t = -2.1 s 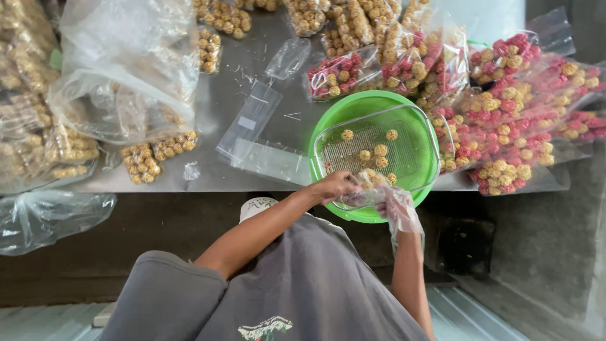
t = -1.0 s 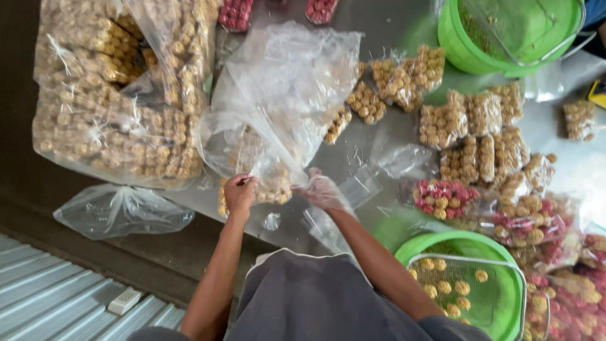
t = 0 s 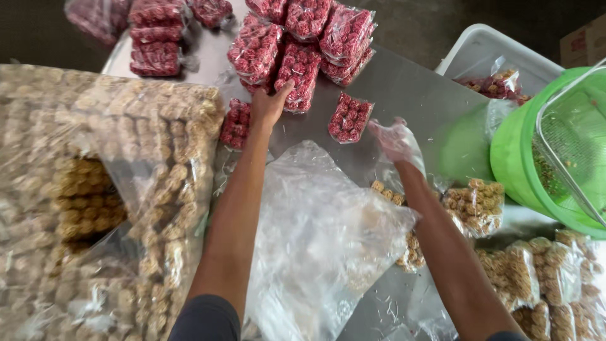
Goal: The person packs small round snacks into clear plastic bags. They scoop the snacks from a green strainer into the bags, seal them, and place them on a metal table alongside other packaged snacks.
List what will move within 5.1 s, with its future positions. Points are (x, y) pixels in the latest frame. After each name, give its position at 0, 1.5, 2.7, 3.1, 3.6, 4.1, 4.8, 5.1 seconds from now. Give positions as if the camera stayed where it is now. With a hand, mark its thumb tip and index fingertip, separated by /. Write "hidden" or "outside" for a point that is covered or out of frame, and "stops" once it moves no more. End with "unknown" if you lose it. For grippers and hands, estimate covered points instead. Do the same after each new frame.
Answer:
large translucent plastic bag: (312, 242) (312, 242) (312, 242) (312, 242) (312, 242) (312, 242) (269, 252) (270, 289)
packet of red snack balls: (349, 118) outside outside outside outside outside (250, 285) hidden
packet of red snack balls: (299, 71) outside outside stops
left hand: (291, 84)/(274, 94) outside outside outside outside outside (261, 277)/(253, 267) (253, 308)/(226, 296)
right hand: (378, 135)/(378, 126) outside outside outside outside outside outside outside

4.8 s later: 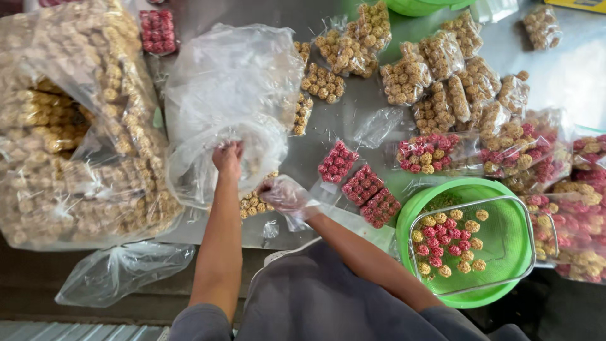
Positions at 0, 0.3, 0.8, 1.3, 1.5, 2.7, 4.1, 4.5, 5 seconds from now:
large translucent plastic bag: (230, 116) (221, 126) stops
packet of red snack balls: (338, 162) (338, 162) (345, 165) (362, 176) (394, 182) (472, 331) (438, 309) (346, 217) (303, 204)
packet of golden snack balls: (301, 114) (301, 114) (308, 125) (327, 139) (366, 165) (497, 316) (432, 323) (348, 227) (312, 171)
left hand: (236, 143)/(230, 141) (230, 152)/(201, 141) (317, 142)/(294, 122) (321, 146)/(326, 129) (348, 171)/(363, 162) (447, 294)/(440, 291) (415, 278)/(412, 274) (331, 199)/(330, 199) (302, 219)/(295, 218)
right hand: (265, 205)/(275, 170) (321, 187)/(340, 159) (333, 187)/(335, 174) (379, 180)/(377, 167) (412, 186)/(404, 165) (463, 310)/(452, 297) (443, 281)/(442, 274) (453, 282)/(453, 281) (437, 281)/(438, 279)

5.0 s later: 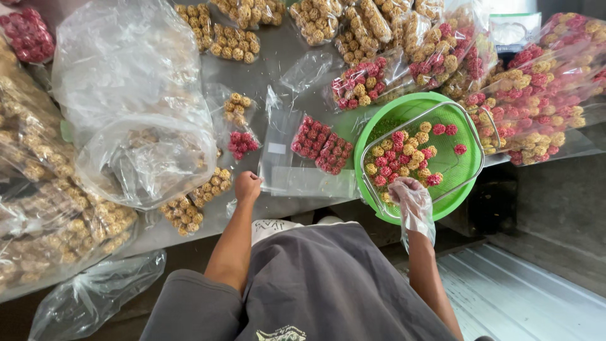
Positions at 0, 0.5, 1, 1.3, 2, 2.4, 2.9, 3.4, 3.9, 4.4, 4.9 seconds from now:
clear plastic packaging bag: (312, 182) (327, 128) (389, 167) (406, 180) (402, 185) (405, 183) (418, 191) (410, 178) (415, 166) (434, 180) (405, 170)
left hand: (263, 177)/(256, 178) (323, 176)/(324, 166) (383, 168)/(382, 159) (410, 180)/(412, 174) (412, 178)/(423, 170) (425, 178)/(423, 172) (441, 178)/(448, 171) (435, 182)/(437, 178) (397, 173)/(426, 139) (452, 238)/(494, 219) (399, 201)/(411, 151)
right hand: (394, 182)/(395, 181) (353, 151)/(341, 153) (426, 192)/(412, 179) (456, 183)/(451, 169) (441, 176)/(453, 165) (442, 173)/(430, 165) (458, 179)/(449, 167) (439, 180)/(432, 176) (464, 180)/(464, 180) (432, 170)/(422, 160) (488, 167)/(473, 158)

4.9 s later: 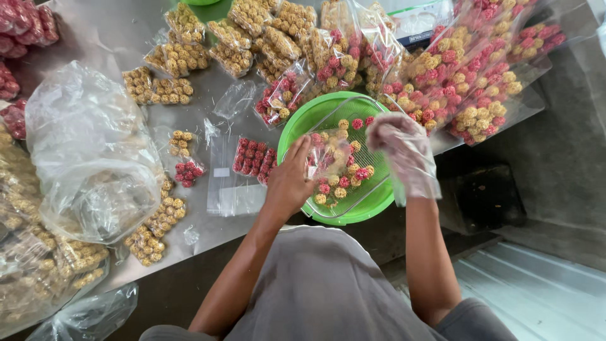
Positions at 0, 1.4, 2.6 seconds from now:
clear plastic packaging bag: (327, 159) (329, 172) (321, 164)
left hand: (311, 182)/(306, 137) (323, 193)/(312, 142) (306, 184)/(303, 137)
right hand: (376, 135)/(369, 132) (328, 165)/(320, 148) (316, 175)/(319, 154)

